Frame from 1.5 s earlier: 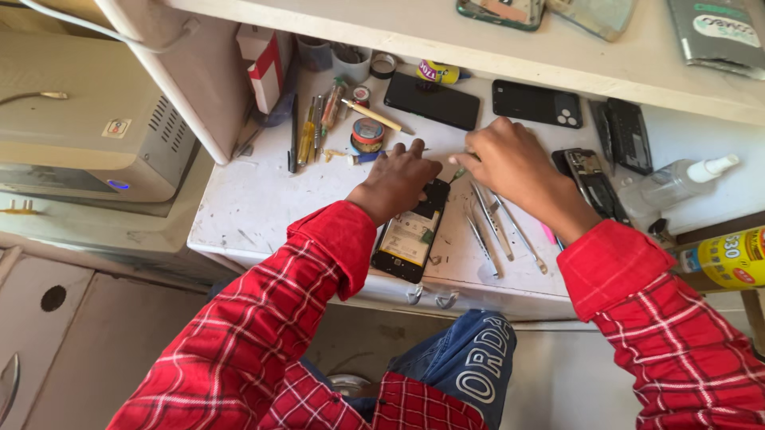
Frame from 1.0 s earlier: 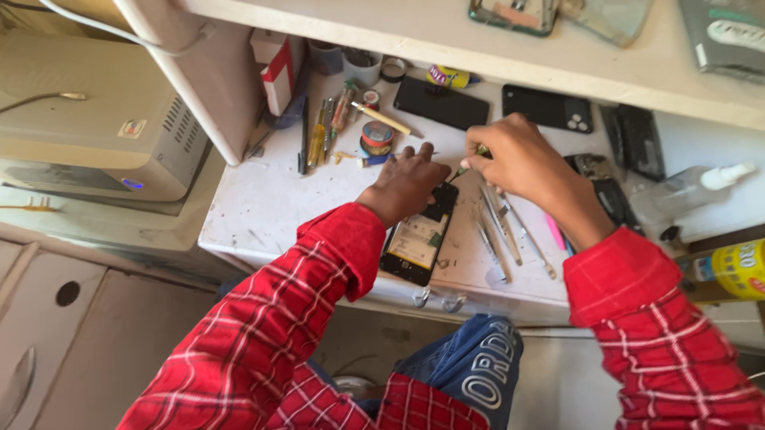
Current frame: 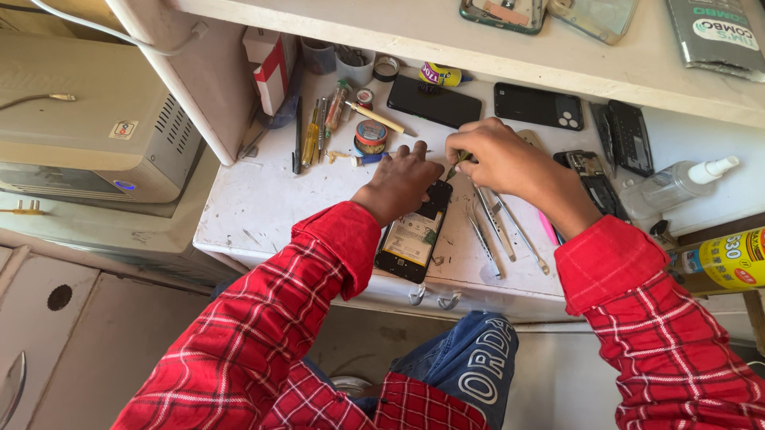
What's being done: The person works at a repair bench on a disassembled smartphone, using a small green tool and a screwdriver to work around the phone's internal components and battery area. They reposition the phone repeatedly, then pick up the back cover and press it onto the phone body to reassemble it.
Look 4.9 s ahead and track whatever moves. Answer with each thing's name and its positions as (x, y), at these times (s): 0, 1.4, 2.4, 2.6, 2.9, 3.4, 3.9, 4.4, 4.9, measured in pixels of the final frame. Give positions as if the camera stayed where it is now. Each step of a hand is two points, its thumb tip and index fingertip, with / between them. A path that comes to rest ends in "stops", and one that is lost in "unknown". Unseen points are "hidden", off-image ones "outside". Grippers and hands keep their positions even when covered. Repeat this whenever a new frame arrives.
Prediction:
right hand: (461, 168)/(454, 158) (467, 165)/(459, 157) (452, 150)/(472, 149) (454, 167)/(451, 164) (451, 163)/(449, 147) (448, 155)/(450, 154) (447, 178)/(458, 172) stops

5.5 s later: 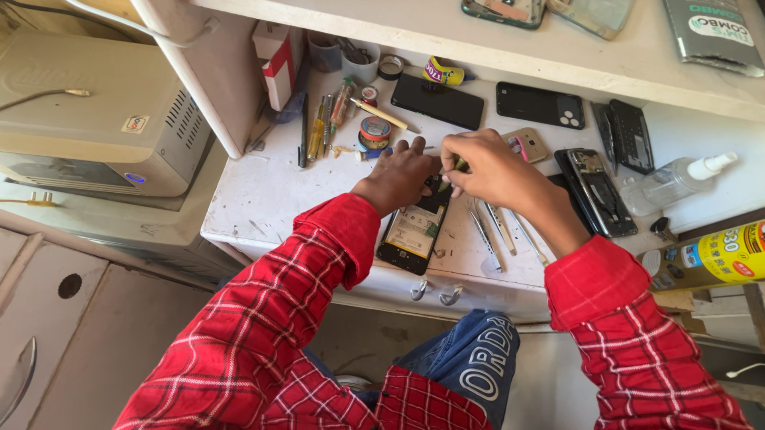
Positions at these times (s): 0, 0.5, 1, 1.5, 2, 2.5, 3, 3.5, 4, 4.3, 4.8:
green precision screwdriver: (458, 166) (459, 166) (461, 166) (455, 171) hidden hidden hidden (448, 177) (467, 177) (476, 170) (436, 171)
left hand: (437, 197)/(453, 165) (438, 195)/(458, 164) (437, 195)/(455, 164) (438, 194)/(453, 165) (438, 194)/(449, 165) (440, 195)/(454, 164) (437, 193)/(452, 166) (440, 188)/(449, 162) (411, 211)/(411, 189) (414, 218)/(408, 194) (417, 234)/(410, 199)
right hand: (447, 173)/(454, 168) (449, 171)/(457, 166) (451, 172)/(461, 165) (447, 175)/(451, 166) (436, 174)/(447, 163) (438, 177)/(421, 150) (444, 170)/(451, 153) (441, 175)/(456, 178) (460, 181)/(465, 182) (471, 176)/(474, 173) (447, 196)/(424, 176)

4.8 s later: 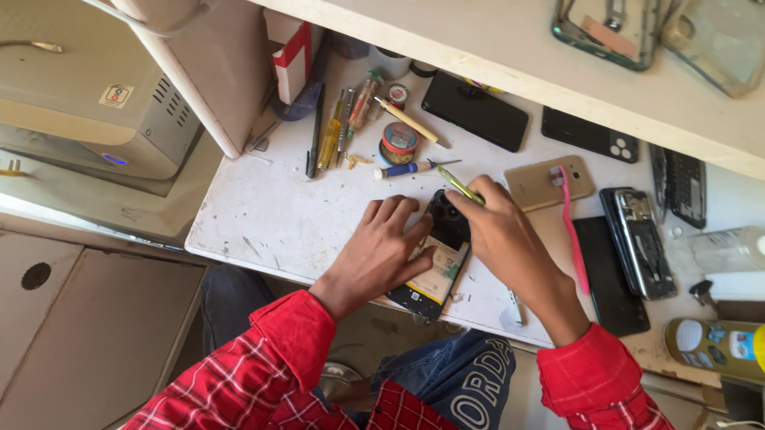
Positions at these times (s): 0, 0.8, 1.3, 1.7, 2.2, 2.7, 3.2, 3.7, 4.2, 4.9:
green precision screwdriver: (460, 188) (443, 193) (513, 209) (496, 205) (486, 201) (478, 188) (464, 190) (464, 186) (475, 182) (492, 177)
left hand: (430, 254)/(426, 214) (432, 248)/(428, 199) (429, 245)/(426, 198) (434, 247)/(429, 198) stops
right hand: (469, 217)/(447, 192) (465, 232)/(441, 202) (521, 221)/(511, 207) (495, 211)/(501, 200) (489, 207)/(489, 193) (480, 190)/(484, 179) (459, 187)/(461, 178) (460, 168)/(480, 165) (446, 165)/(466, 160) (489, 174)/(494, 180)

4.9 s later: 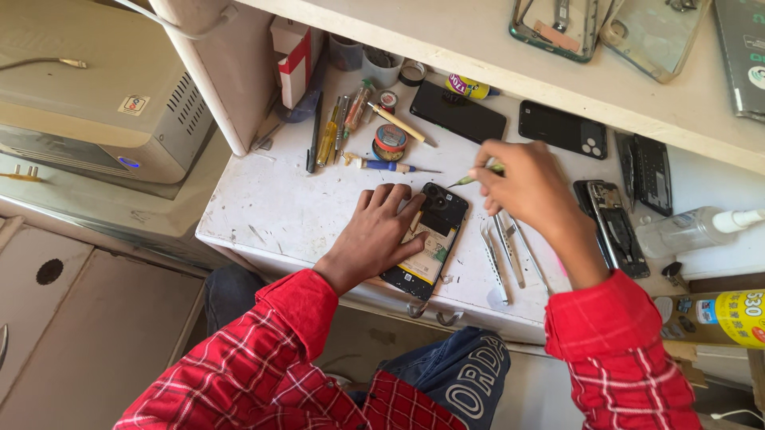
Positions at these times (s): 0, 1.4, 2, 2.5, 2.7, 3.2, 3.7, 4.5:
green precision screwdriver: (476, 176) (448, 212) (459, 197) (501, 253) (496, 242) (496, 242) (480, 235) (472, 248)
left hand: (426, 239)/(419, 193) (418, 249)/(415, 210) (420, 244)/(419, 199) (417, 238)/(415, 200) (416, 235)/(416, 197) (414, 232)/(414, 193) (384, 204)/(389, 179) (397, 191)/(399, 183)
right hand: (474, 173)/(478, 178) (457, 251)/(448, 218) (462, 229)/(451, 200) (506, 296)/(509, 257) (496, 287)/(500, 251) (487, 279)/(496, 246) (485, 267)/(493, 242) (481, 282)/(487, 259)

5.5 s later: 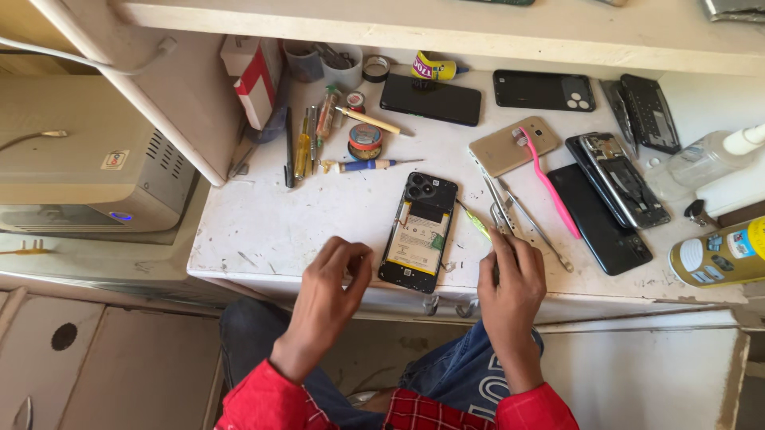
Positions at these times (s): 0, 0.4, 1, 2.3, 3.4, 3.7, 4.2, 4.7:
blue-handled screwdriver: (365, 165) (365, 165) (365, 165) (365, 165) (377, 155) (385, 150) (371, 166) (375, 167)
left hand: (367, 260)/(368, 251) (399, 202)/(398, 197) (393, 207)/(405, 197) (398, 220)/(399, 204) (372, 173)/(373, 173) (370, 168)/(375, 159) (376, 196)/(370, 188) (403, 210)/(405, 202)

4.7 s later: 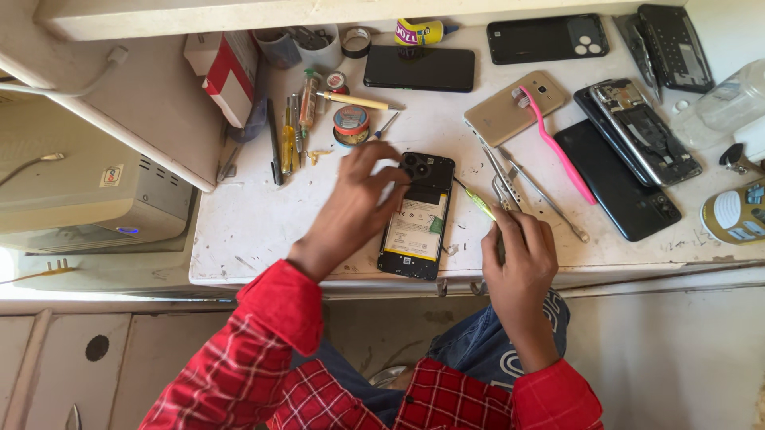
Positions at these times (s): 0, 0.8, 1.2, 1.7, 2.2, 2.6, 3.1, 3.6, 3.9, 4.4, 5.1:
left hand: (404, 191)/(405, 182) (427, 187)/(434, 183) (431, 185)/(432, 184) (424, 188)/(431, 180) (425, 198)/(436, 186) (435, 189)/(434, 185) (439, 177)/(436, 175) (450, 180)/(446, 173) (444, 182)/(444, 170) (446, 180)/(445, 164) (440, 176)/(442, 164)

